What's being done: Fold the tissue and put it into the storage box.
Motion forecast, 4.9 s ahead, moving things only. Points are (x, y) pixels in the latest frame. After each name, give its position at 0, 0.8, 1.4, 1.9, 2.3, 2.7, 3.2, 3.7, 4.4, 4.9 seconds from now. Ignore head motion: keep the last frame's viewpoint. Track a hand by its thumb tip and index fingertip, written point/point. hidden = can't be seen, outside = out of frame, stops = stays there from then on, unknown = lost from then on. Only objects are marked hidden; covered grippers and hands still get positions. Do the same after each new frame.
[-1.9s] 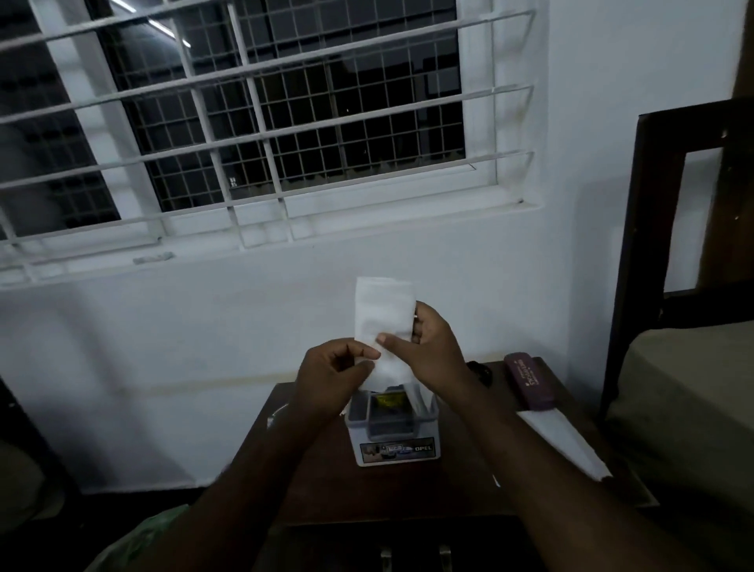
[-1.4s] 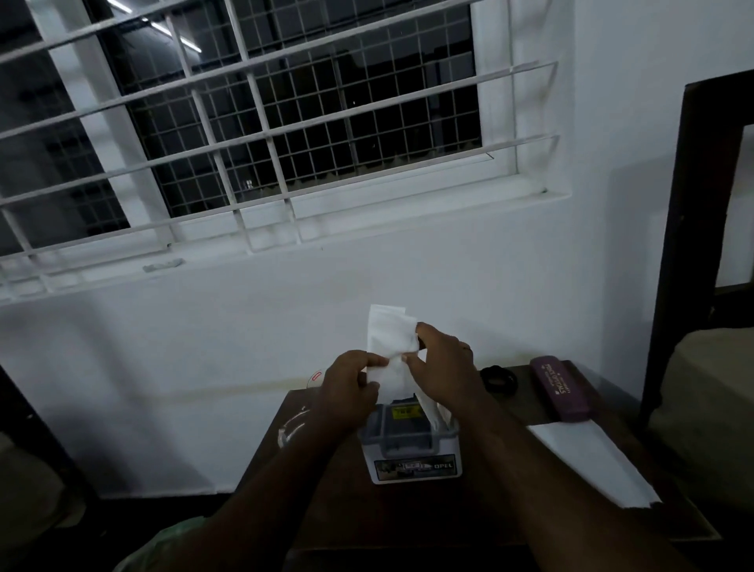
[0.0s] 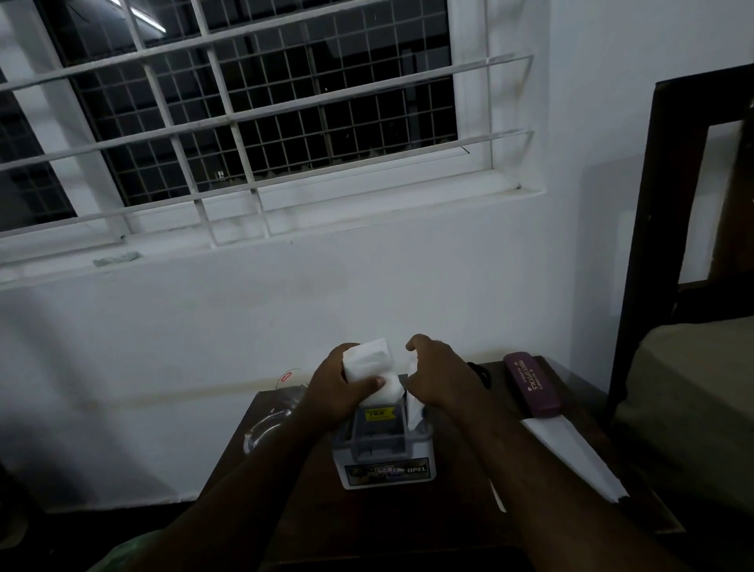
white paper tissue: (371, 368) (380, 373) (384, 382) stops
white paper tissue: (568, 460) (568, 460) (568, 460) (568, 460) (545, 473) (541, 477) (547, 484) (545, 496) (551, 494) (443, 429)
left hand: (383, 379)/(368, 349) (381, 375)/(375, 367) (382, 384)/(375, 397) (519, 412)/(517, 409) (506, 491)/(512, 470) (501, 496)/(511, 473) (509, 491)/(485, 427) (505, 496)/(500, 468) (506, 502)/(524, 486) (436, 413)/(439, 383)
right hand: (407, 377)/(409, 345) (391, 393)/(400, 365) (404, 389)/(406, 348) (535, 398)/(522, 396) (534, 436)/(509, 416) (536, 452)/(528, 440) (546, 458)/(537, 452) (538, 490)/(535, 482) (544, 463)/(524, 451) (493, 381)/(492, 339)

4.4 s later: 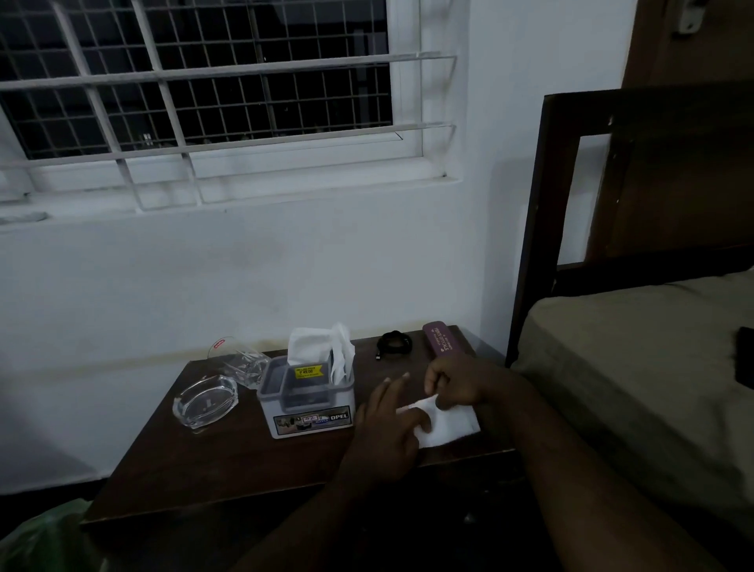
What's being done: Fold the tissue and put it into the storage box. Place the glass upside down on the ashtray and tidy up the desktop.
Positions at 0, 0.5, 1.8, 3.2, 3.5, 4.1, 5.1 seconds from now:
white paper tissue: (441, 421) (356, 365) (261, 341) (284, 311) stops
grey plastic storage box: (307, 401) (307, 401) (307, 401) (321, 345) (319, 339) (311, 339) (322, 340)
left hand: (411, 435)/(427, 422) (351, 358)/(358, 336) (286, 378)/(262, 342) (326, 388)/(294, 344) (325, 376)/(294, 338) (235, 394)/(157, 373) (218, 403)/(193, 384)
right hand: (443, 404)/(429, 396) (403, 335)/(403, 299) (360, 373)/(355, 346) (343, 376)/(350, 325) (340, 372)/(348, 319) (303, 351)/(315, 318) (213, 368)/(244, 341)

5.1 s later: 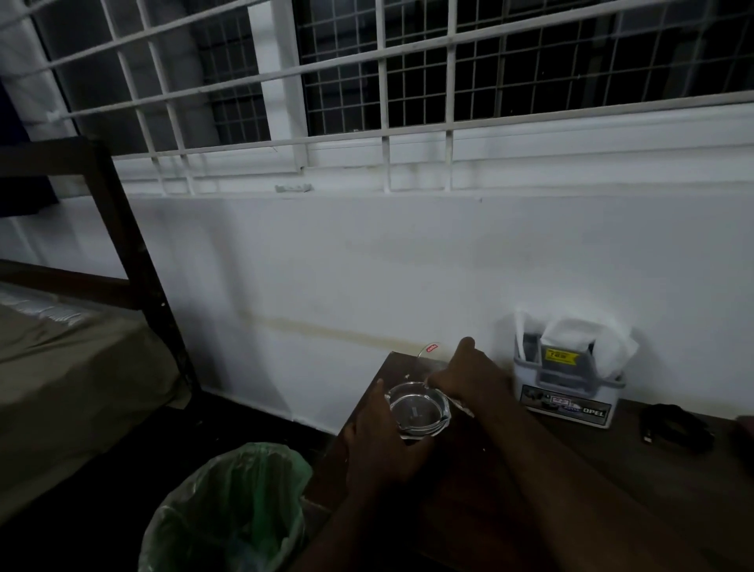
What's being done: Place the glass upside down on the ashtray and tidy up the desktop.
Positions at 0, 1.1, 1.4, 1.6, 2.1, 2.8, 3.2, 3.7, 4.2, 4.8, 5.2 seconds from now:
clear drinking glass: (439, 366) (462, 343) (454, 342) (448, 341) (446, 347) (449, 350) (453, 347) (454, 347) (460, 351) stops
clear glass ashtray: (416, 410) (436, 381) (437, 382) (435, 381) (436, 382) (445, 377) (448, 375) (450, 377) (459, 382) stops
maroon glasses case: (746, 439) (746, 439) (746, 439) (746, 439) (746, 439) (746, 439) (746, 439) (746, 439) (746, 439) outside (751, 450)
left hand: (439, 426)/(410, 389) (468, 383)/(429, 362) (461, 385)/(423, 359) (457, 379)/(421, 357) (446, 379)/(413, 355) (457, 383)/(428, 362) (454, 385)/(427, 364) (455, 388)/(429, 367) (473, 399)/(442, 376) (474, 397)/(435, 371) (471, 396)/(427, 372)
right hand: (428, 376)/(463, 354) (427, 351)/(479, 325) (423, 352)/(472, 323) (419, 351)/(467, 321) (416, 354)/(464, 330) (438, 383)/(463, 348) (443, 377)/(464, 347) (443, 379)/(466, 350) (542, 427)/(547, 392) (722, 458)/outside (750, 471)/outside

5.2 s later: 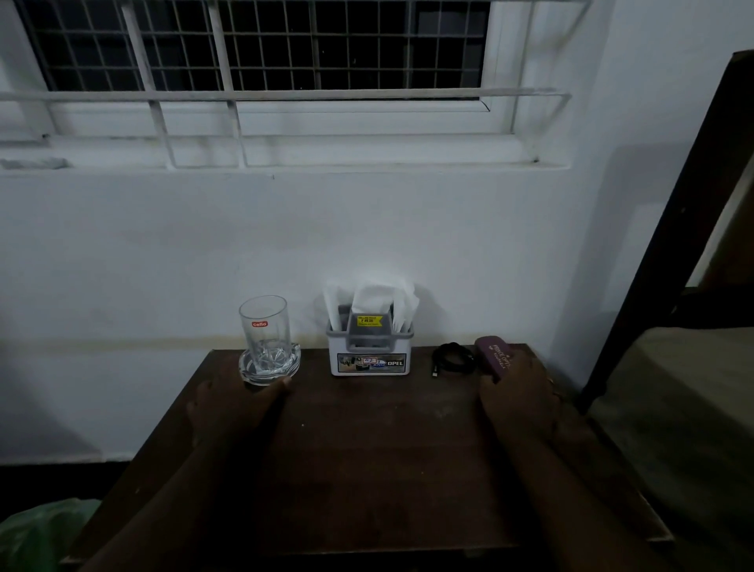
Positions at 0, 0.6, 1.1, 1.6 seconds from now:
maroon glasses case: (501, 362) (486, 359) stops
coiled black cable: (454, 359) (434, 356) stops
right hand: (491, 378)/(516, 358) (474, 374)/(495, 351) (472, 376)/(494, 354) (466, 374)/(513, 343)

